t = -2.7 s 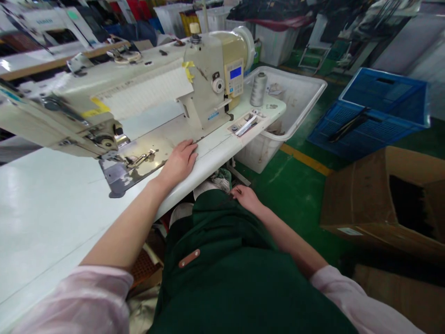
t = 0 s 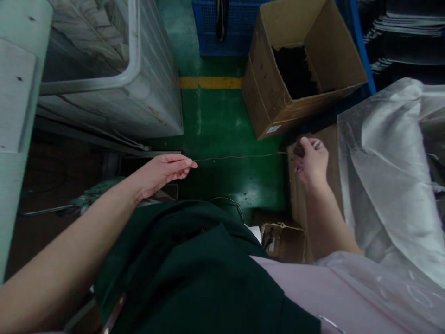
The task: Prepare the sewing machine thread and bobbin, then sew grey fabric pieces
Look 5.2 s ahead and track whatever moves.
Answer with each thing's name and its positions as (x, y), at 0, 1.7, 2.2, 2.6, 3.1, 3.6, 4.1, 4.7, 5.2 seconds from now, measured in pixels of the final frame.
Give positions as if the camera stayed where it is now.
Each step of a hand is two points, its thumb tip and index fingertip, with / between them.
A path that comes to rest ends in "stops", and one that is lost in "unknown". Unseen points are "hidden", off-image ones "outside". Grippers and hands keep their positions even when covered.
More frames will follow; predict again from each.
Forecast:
small scissors with purple handles: (306, 160) hidden hidden outside outside hidden hidden hidden hidden
left hand: (199, 164)/(199, 166) (31, 299)/(49, 272) outside outside outside outside outside outside unknown

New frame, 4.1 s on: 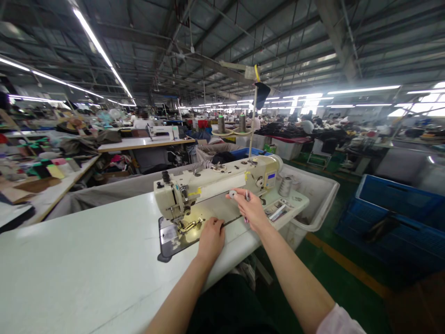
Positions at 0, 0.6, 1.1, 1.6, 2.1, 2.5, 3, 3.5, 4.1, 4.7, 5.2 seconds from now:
left hand: (221, 228)/(225, 222) (221, 228)/(224, 223) (225, 224)/(226, 216) (236, 183)/(234, 169) (219, 176)/(220, 180) (211, 183)/(215, 186) (210, 179)/(216, 180) (208, 176)/(212, 178) (208, 174)/(212, 176) (207, 169)/(210, 171) (205, 164)/(207, 166)
right hand: (234, 194)/(231, 191) (223, 169)/(218, 165) (244, 161)/(239, 159) (243, 167)/(240, 167) (234, 168)/(232, 171) (223, 159)/(222, 161) (223, 161)/(222, 161) (220, 160)/(220, 161) (222, 161)/(222, 162) (222, 160)/(217, 161) (229, 153)/(227, 155)

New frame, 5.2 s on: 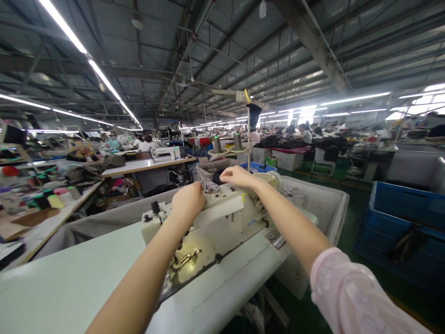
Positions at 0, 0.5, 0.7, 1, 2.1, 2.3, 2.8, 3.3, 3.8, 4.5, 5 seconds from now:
small scissors with purple handles: hidden hidden hidden hidden hidden hidden hidden (285, 250) (281, 265) hidden hidden
left hand: (198, 191)/(201, 192) (197, 188)/(199, 189) (198, 187)/(199, 190) (201, 189)/(202, 191) (219, 190)/(213, 190) (232, 206)/(230, 209) (256, 248)/(260, 252) (267, 259)/(270, 264) (269, 277)/(272, 282) outside/(273, 317) outside/(273, 323)
right hand: (224, 176)/(223, 177) (244, 151)/(242, 158) (234, 159)/(240, 160) (208, 194)/(207, 193) unknown

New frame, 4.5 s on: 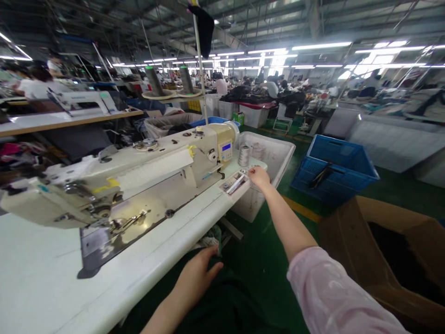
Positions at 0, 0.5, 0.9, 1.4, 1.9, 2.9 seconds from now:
small scissors with purple handles: hidden hidden hidden (210, 224) (210, 230) (210, 242)
silver metal bobbin: hidden hidden hidden (192, 227) (187, 235) (193, 226)
left hand: (218, 265)/(219, 248) (218, 266)/(219, 252) (208, 236)/(210, 225) (192, 229)/(194, 227) (183, 237)/(186, 242) (183, 221)/(188, 214)
right hand: (250, 173)/(248, 174) (244, 170)/(243, 171) (225, 184)/(226, 182) (197, 227)/(196, 222) (190, 235)/(188, 232) (193, 224)/(199, 227)

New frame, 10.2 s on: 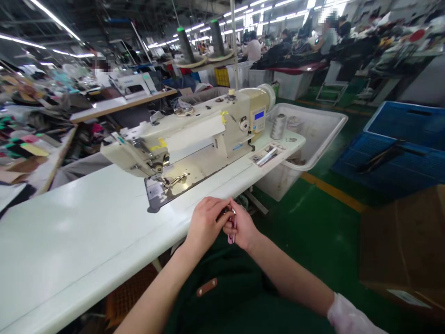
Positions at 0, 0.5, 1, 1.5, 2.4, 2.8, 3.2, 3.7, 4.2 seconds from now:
small scissors with purple handles: (233, 228) (241, 205) hidden hidden hidden hidden hidden hidden hidden
small dark bobbin case: (224, 212) (201, 188) (199, 186) (194, 186) hidden hidden hidden hidden hidden
left hand: (233, 215)/(234, 205) (207, 189)/(209, 184) (202, 187)/(202, 178) (196, 192)/(196, 181) (153, 187)/(156, 191) (154, 193)/(156, 200) (144, 193)/(147, 203) (158, 196)/(154, 204) (164, 200)/(163, 206)
right hand: (227, 196)/(228, 210) (232, 187)/(234, 187) (220, 180)/(224, 176) (228, 161)/(228, 162) (228, 164)/(232, 165) stops

